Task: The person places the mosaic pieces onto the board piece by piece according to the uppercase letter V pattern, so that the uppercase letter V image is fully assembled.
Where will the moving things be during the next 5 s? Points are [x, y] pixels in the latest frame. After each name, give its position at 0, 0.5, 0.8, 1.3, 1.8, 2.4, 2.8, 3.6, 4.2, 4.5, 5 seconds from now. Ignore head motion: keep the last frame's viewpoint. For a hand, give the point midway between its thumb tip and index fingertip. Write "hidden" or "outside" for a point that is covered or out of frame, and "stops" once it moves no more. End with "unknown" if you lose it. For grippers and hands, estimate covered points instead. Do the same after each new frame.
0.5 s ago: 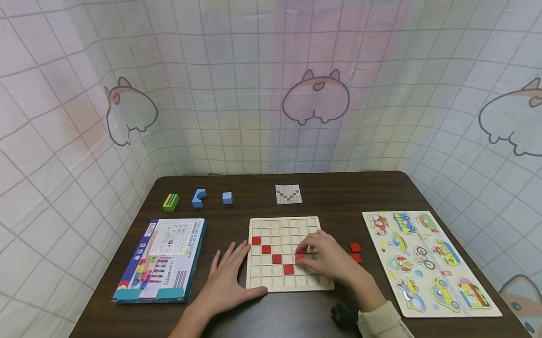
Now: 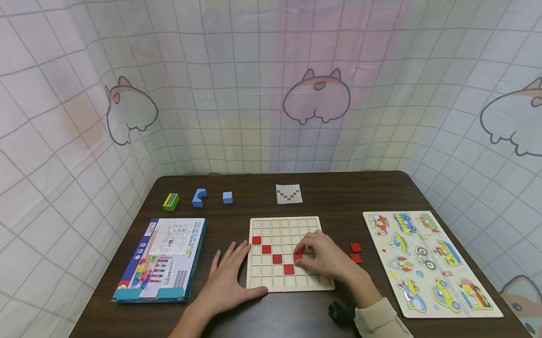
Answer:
red square mosaic tile: [357, 258] [357, 258] [357, 258] [357, 258] [357, 258] [357, 258] [355, 260] [352, 261] [334, 253] [327, 252] [314, 249]
right hand: [294, 256] [294, 256] [294, 256] [307, 253] [326, 254] [345, 256] [346, 258] [344, 258] [327, 251] [321, 251] [309, 248]

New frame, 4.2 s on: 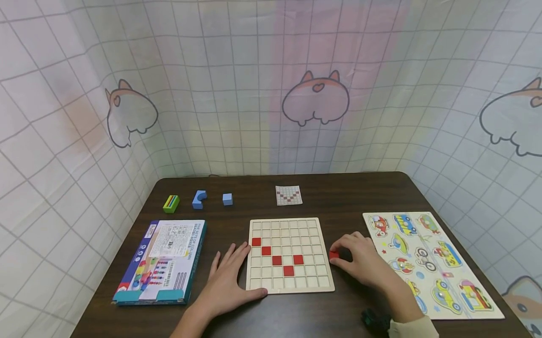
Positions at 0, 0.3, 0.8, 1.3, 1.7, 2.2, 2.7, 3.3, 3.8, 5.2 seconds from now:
red square mosaic tile: [334, 254] [327, 253] [314, 250] [307, 249] stops
right hand: [327, 253] [321, 252] [308, 249] [303, 247] [302, 247] [303, 246] [312, 242] [331, 239] [344, 240] [343, 246]

